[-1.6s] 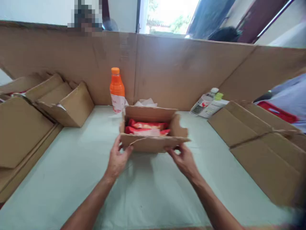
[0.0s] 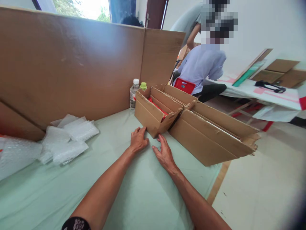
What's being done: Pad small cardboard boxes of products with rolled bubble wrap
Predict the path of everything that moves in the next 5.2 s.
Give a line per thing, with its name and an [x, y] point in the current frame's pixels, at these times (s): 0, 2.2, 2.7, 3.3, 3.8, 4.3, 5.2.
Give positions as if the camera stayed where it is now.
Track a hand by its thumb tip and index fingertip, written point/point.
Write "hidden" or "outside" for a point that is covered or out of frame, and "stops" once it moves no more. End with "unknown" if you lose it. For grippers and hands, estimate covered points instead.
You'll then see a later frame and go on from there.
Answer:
bubble wrap sheet: [17, 157] [17, 157] [17, 157] [17, 157] outside hidden outside
right hand: [154, 146]/[157, 134] outside [89, 162]/[85, 155] [78, 135]/[73, 134] outside unknown

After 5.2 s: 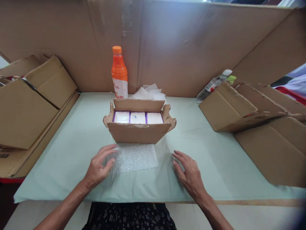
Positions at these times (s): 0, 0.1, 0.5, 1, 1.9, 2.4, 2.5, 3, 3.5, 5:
cardboard box of purple-edged tissue packs: [139, 123] [139, 123] [139, 123] [139, 123] [139, 123] [139, 123] [139, 123] [139, 115] [136, 125] [256, 151]
bubble wrap sheet: [135, 158] [135, 158] [135, 158] [135, 158] [138, 104] [138, 106] [138, 109] [139, 106] [140, 120] hidden
left hand: [112, 157]/[116, 151] [112, 146]/[109, 135] [120, 142]/[118, 133] [115, 159]/[116, 154] [113, 104]/[118, 108] [122, 99]/[125, 100] [127, 105]/[129, 107] [119, 123]/[114, 117] [119, 136]/[115, 130] [190, 199]/[200, 195]
right hand: [172, 161]/[168, 154] [170, 153]/[169, 143] [157, 142]/[155, 134] [166, 159]/[164, 154] [160, 107]/[153, 109] [154, 105]/[155, 109] [152, 108]/[152, 114] [157, 130]/[159, 122] [160, 141]/[160, 132] [207, 186]/[205, 177]

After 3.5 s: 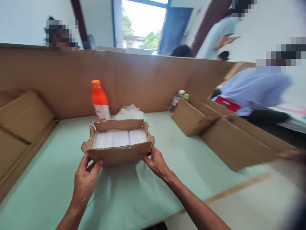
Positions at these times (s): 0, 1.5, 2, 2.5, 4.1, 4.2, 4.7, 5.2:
cardboard box of purple-edged tissue packs: [119, 144] [215, 147] stops
cardboard box with white product carton: [10, 150] [10, 150] [10, 150] outside [83, 175] [88, 161] [106, 131] [106, 132]
bubble wrap strip: hidden [139, 115] [139, 115] [139, 115] [139, 115] [139, 115] [140, 115] [152, 129]
left hand: [102, 158]/[97, 152] [179, 209]/[186, 200] outside [2, 210]/[16, 200] [72, 199]/[65, 197] [77, 185]/[70, 181] [97, 152]/[90, 151] [97, 152]/[91, 150]
right hand: [142, 155]/[141, 146] [191, 189]/[188, 180] unknown

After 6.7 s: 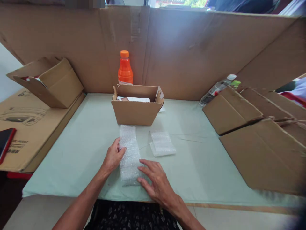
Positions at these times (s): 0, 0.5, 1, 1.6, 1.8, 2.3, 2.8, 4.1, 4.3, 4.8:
bubble wrap strip: [162, 143] [158, 136] [147, 191] [137, 182] [135, 169] [133, 161] [130, 149] [135, 155] [133, 163] [137, 164]
bubble wrap strip: [129, 155] [126, 148] [126, 148] [126, 148] [126, 148] [126, 157] [125, 151] [127, 156] [125, 164] [132, 165]
left hand: [125, 145]/[123, 137] [133, 172]/[138, 166] [143, 187]/[144, 168] [131, 177]/[134, 166] [129, 176]/[124, 160] [125, 176]/[124, 166] [111, 171]/[115, 163] [125, 166]/[126, 154] [121, 178]/[125, 162] [124, 173]/[123, 164]
right hand: [139, 177]/[137, 168] [169, 147]/[164, 143] [160, 177]/[148, 176] [141, 161]/[137, 157] [137, 150]/[139, 155] [140, 150]/[140, 143] [135, 169]/[129, 164] [136, 177]/[132, 169] [137, 176]/[132, 171] [143, 165]/[141, 163]

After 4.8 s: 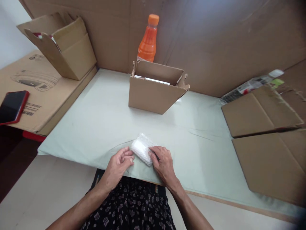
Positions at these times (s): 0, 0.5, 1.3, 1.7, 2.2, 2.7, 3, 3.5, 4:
cardboard box with white product carton: [155, 88] [155, 88] [155, 88] [155, 88] [161, 87] [155, 91] [170, 105] [209, 119] [237, 115]
bubble wrap strip: [143, 149] [148, 149] [152, 146] [194, 69] [177, 87] [178, 87] [195, 107] [241, 126] [260, 126]
bubble wrap strip: [143, 149] [157, 151] [166, 137] [198, 62] [180, 77] [186, 76] [217, 90] [293, 120] [288, 123]
left hand: [133, 154]/[131, 146] [144, 150]/[141, 135] [143, 152]/[147, 133] [150, 84]/[159, 63] [149, 84]/[157, 71] [138, 93]/[135, 87] [145, 109]/[140, 103] [180, 118]/[179, 112] [209, 120]/[205, 110]
right hand: [151, 151]/[148, 149] [157, 153]/[157, 139] [156, 150]/[152, 137] [200, 66]/[201, 63] [179, 86]/[176, 88] [173, 103]/[175, 97] [182, 120]/[181, 120] [222, 140]/[220, 137] [222, 140]/[231, 134]

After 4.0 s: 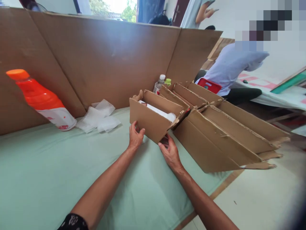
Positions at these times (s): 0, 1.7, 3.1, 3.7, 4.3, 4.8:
cardboard box with white product carton: [155, 117] [157, 110] stops
cardboard box of snack bags: hidden outside [77, 163] [63, 154] [58, 158] [58, 158]
bubble wrap strip: [109, 125] [109, 125] [115, 122] [112, 139] [115, 156] outside
left hand: [144, 129]/[138, 121] outside [57, 199]/[52, 203] [46, 191]/[43, 182] outside outside
right hand: [159, 143]/[163, 132] [129, 162]/[129, 157] [121, 121]/[117, 121] [110, 166]/[104, 152] [130, 165]/[126, 166] unknown

